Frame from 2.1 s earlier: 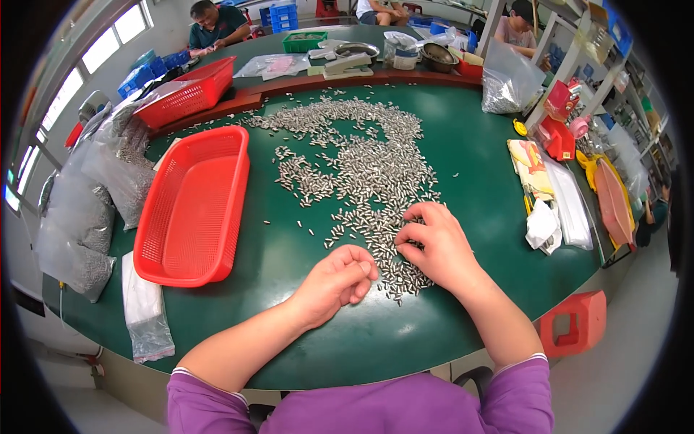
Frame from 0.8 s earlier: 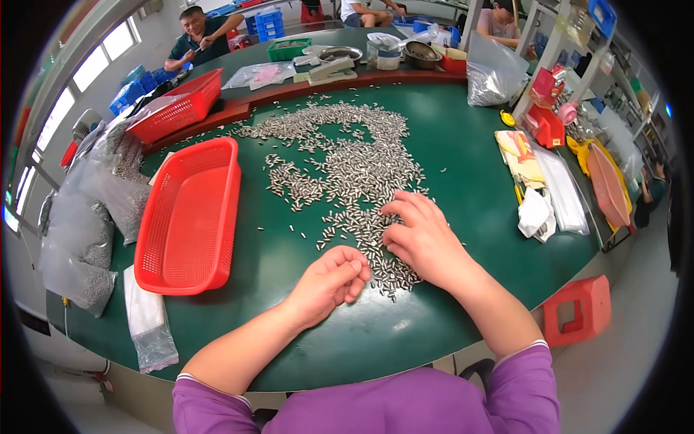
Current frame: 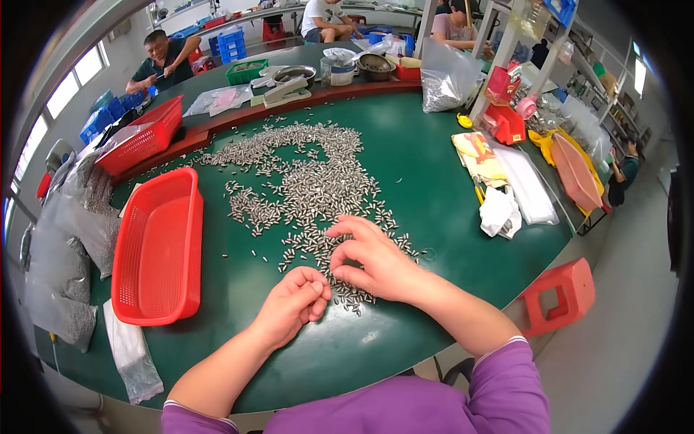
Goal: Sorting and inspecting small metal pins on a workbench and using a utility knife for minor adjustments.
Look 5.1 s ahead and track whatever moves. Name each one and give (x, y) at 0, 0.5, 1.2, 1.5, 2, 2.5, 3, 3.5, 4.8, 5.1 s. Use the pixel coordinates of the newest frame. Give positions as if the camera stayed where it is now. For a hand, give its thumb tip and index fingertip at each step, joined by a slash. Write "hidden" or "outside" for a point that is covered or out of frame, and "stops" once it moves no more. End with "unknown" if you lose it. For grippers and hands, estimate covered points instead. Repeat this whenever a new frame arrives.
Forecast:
handful of small metal pins: hidden (328, 284) (322, 286) (318, 288) (330, 281) (323, 289) (315, 296) (330, 285) hidden hidden
right hand: (338, 274)/(340, 266) (335, 282)/(330, 275) (356, 244)/(350, 235) (353, 259)/(351, 253) (341, 280)/(339, 273) (342, 267)/(332, 258) (351, 259)/(349, 253) (339, 284)/(338, 276) (351, 258)/(349, 251) (345, 264)/(343, 256)

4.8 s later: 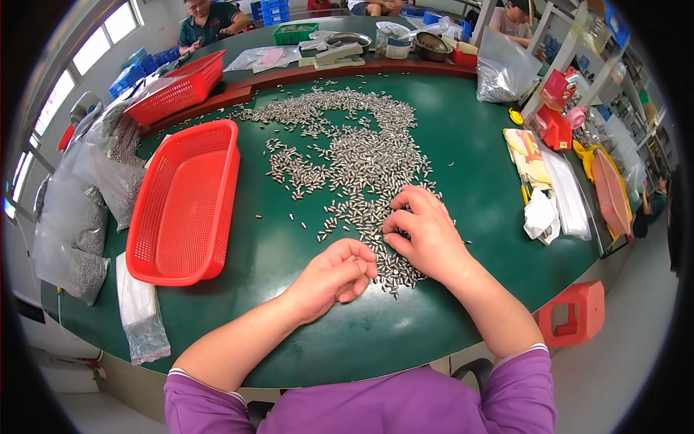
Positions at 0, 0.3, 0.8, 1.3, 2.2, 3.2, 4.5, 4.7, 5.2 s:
handful of small metal pins: hidden hidden (369, 258) (355, 268) (356, 260) (354, 271) (356, 259) stops
left hand: (364, 262)/(372, 258) (363, 259)/(370, 256) (366, 259)/(369, 259) (359, 251)/(367, 258) (362, 264)/(369, 257) (359, 253)/(370, 264) (358, 262)/(371, 245) (359, 263)/(372, 244) (354, 260)/(376, 240)
right hand: (394, 237)/(394, 230) (388, 243)/(389, 234) (378, 261)/(366, 234) (400, 226)/(392, 200) (380, 258)/(374, 247) (393, 236)/(392, 229) (385, 248)/(384, 238) (377, 265)/(375, 254) (379, 258)/(376, 248)

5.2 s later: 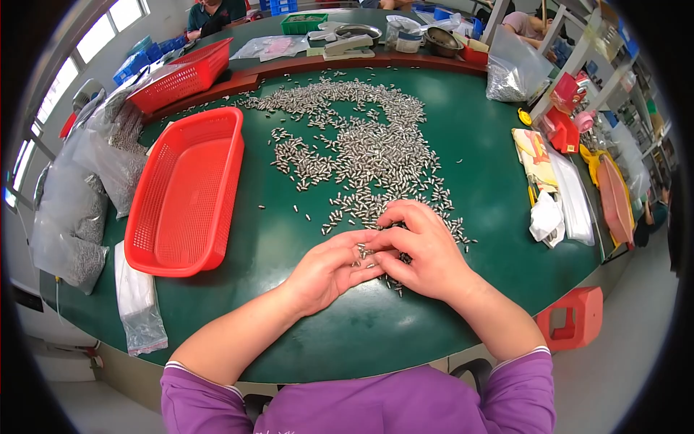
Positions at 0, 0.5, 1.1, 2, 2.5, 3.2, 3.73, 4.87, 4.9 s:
left hand: (358, 254)/(381, 235) (356, 245)/(384, 232) (356, 244)/(384, 228) (359, 242)/(393, 237) (354, 237)/(389, 228) (368, 254)/(389, 238) (367, 245)/(384, 249) (370, 252)/(383, 247) (370, 252)/(382, 248)

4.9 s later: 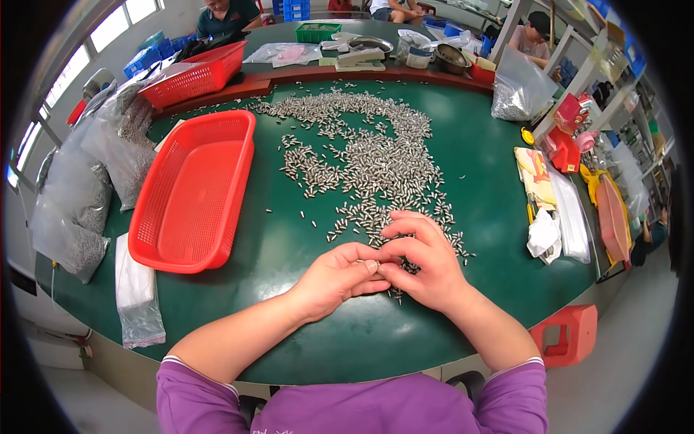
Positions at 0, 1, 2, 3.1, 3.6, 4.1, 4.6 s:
handful of small metal pins: (375, 267) hidden hidden (360, 257) (364, 257) (362, 256) (365, 261)
left hand: (373, 261)/(385, 258) (371, 257)/(380, 259) (375, 260)/(384, 257) (353, 245)/(368, 252) (352, 244)/(363, 248) (351, 241)/(361, 248) (354, 249)/(366, 252)
right hand: (385, 266)/(386, 254) (385, 267)/(389, 261) (388, 264)/(390, 256) (370, 278)/(366, 267) (384, 273)/(384, 259) (387, 268)/(386, 261) (389, 266)/(381, 254)

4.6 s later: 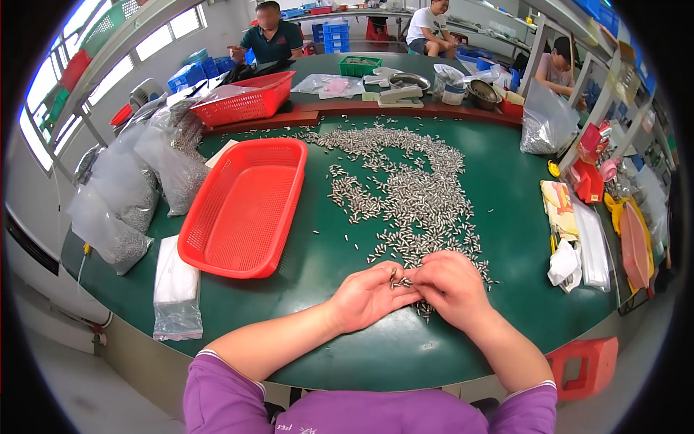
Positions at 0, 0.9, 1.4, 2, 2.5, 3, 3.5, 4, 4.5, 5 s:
handful of small metal pins: (399, 281) (397, 284) (398, 286) (403, 280) (402, 281) (404, 282) (409, 283) (410, 283) (400, 284) (270, 196)
left hand: (390, 270)/(400, 272) (396, 273)/(403, 274) (395, 275)/(403, 276) (398, 268)/(407, 273) (396, 269)/(405, 273) (390, 274)/(399, 275) (386, 268)/(393, 278) (385, 269)/(390, 278) (377, 263)/(385, 270) (251, 177)/(264, 180)
right hand: (419, 286)/(414, 275) (408, 296)/(410, 287) (408, 298)/(411, 289) (429, 277)/(430, 271) (427, 277)/(424, 270) (419, 281)/(418, 275) (416, 282)/(418, 275) (415, 281)/(420, 273) (406, 288)/(410, 278) (462, 229)/(472, 204)

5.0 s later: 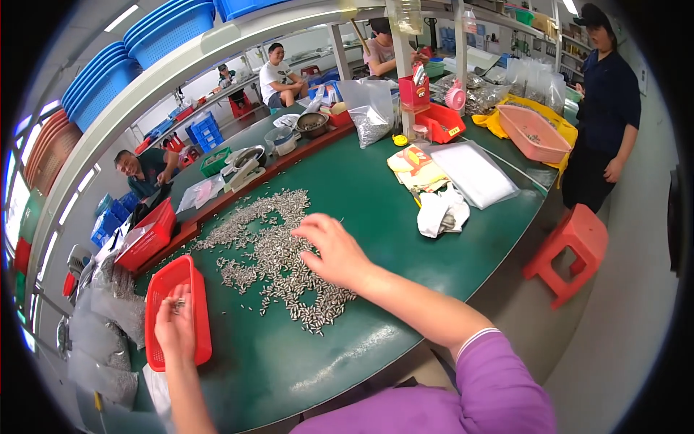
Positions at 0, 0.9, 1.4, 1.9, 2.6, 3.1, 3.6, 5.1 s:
white crumpled cloth: (442, 212) (460, 196) (443, 212) (463, 210) (435, 158) (415, 171) stops
yellow utility knife: (418, 201) (418, 201) (418, 201) (418, 201) (418, 201) (440, 236) (368, 372) (429, 242)
handful of small metal pins: (177, 305) (171, 335) (171, 335) (171, 335) (171, 335) hidden hidden hidden
left hand: (164, 298)/(172, 296) (226, 336)/(223, 333) (284, 371)/(279, 367) (289, 377)/(284, 372) (301, 378)/(296, 374) (329, 374)/(322, 369) (326, 374)/(323, 369) (178, 332)/(174, 328)
right hand: (305, 255)/(298, 232) (451, 166)/(457, 156) (445, 216)/(443, 203) (471, 200)/(466, 189) (439, 176)/(437, 161) (445, 253)/(449, 243) (391, 389)/(365, 365) (442, 260)/(429, 237)

